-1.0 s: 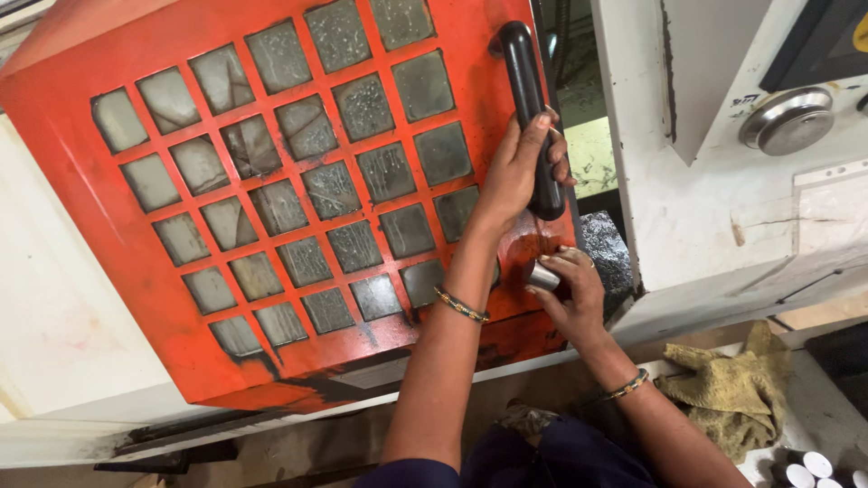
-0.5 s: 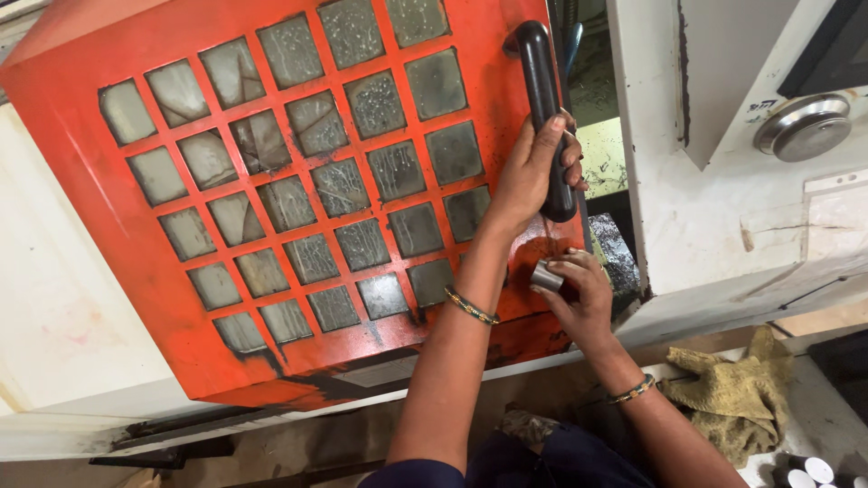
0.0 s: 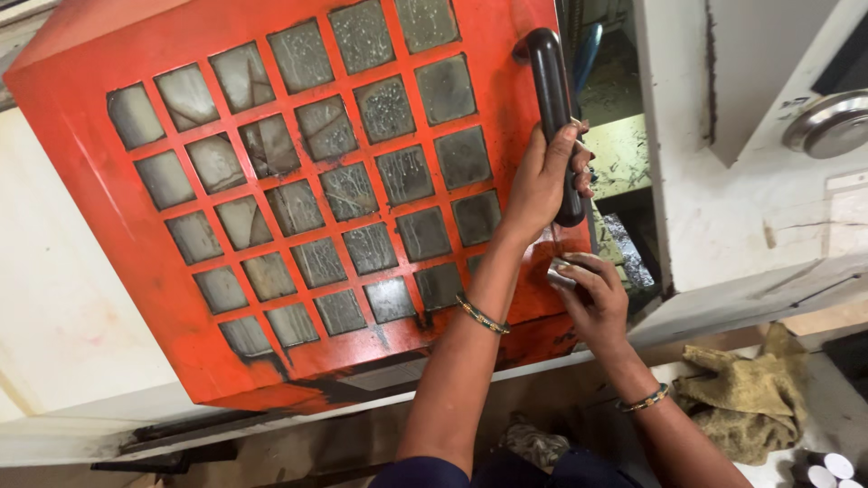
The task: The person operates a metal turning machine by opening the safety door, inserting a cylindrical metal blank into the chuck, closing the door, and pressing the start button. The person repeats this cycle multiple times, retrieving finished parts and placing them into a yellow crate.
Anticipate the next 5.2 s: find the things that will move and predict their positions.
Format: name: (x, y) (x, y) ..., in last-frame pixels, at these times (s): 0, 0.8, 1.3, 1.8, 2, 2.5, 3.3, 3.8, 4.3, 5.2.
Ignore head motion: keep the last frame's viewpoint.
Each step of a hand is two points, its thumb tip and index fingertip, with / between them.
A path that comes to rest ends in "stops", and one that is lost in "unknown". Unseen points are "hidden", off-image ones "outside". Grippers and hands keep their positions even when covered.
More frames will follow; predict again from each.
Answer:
orange sliding safety door with grid window: (349, 191) (354, 188) (391, 178) (372, 177) stops
cylindrical metal blank: (562, 274) (619, 242) (602, 133) (558, 88) (556, 84) (552, 76) (539, 73) (538, 71) (535, 72) (532, 78)
machined metal cylinder: hidden hidden (554, 58) (554, 58) (554, 57) (582, 64) (567, 80) (562, 72) (564, 76) hidden
left hand: (570, 127)/(580, 134) (538, 156)/(535, 151) (553, 154)/(528, 134) (529, 181)/(507, 161) (530, 184)/(510, 165) (534, 185)/(522, 158) (535, 191)/(530, 160) (533, 187)/(533, 157) (532, 190)/(532, 160) (530, 202)/(532, 175)
right hand: (554, 283)/(564, 268) (615, 256)/(618, 234) (609, 132)/(606, 124) (560, 53)/(552, 70) (542, 47)/(541, 65) (573, 55)/(561, 60) (547, 65)/(545, 72) (547, 65)/(537, 61) (544, 65)/(540, 70) (542, 68)/(542, 82)

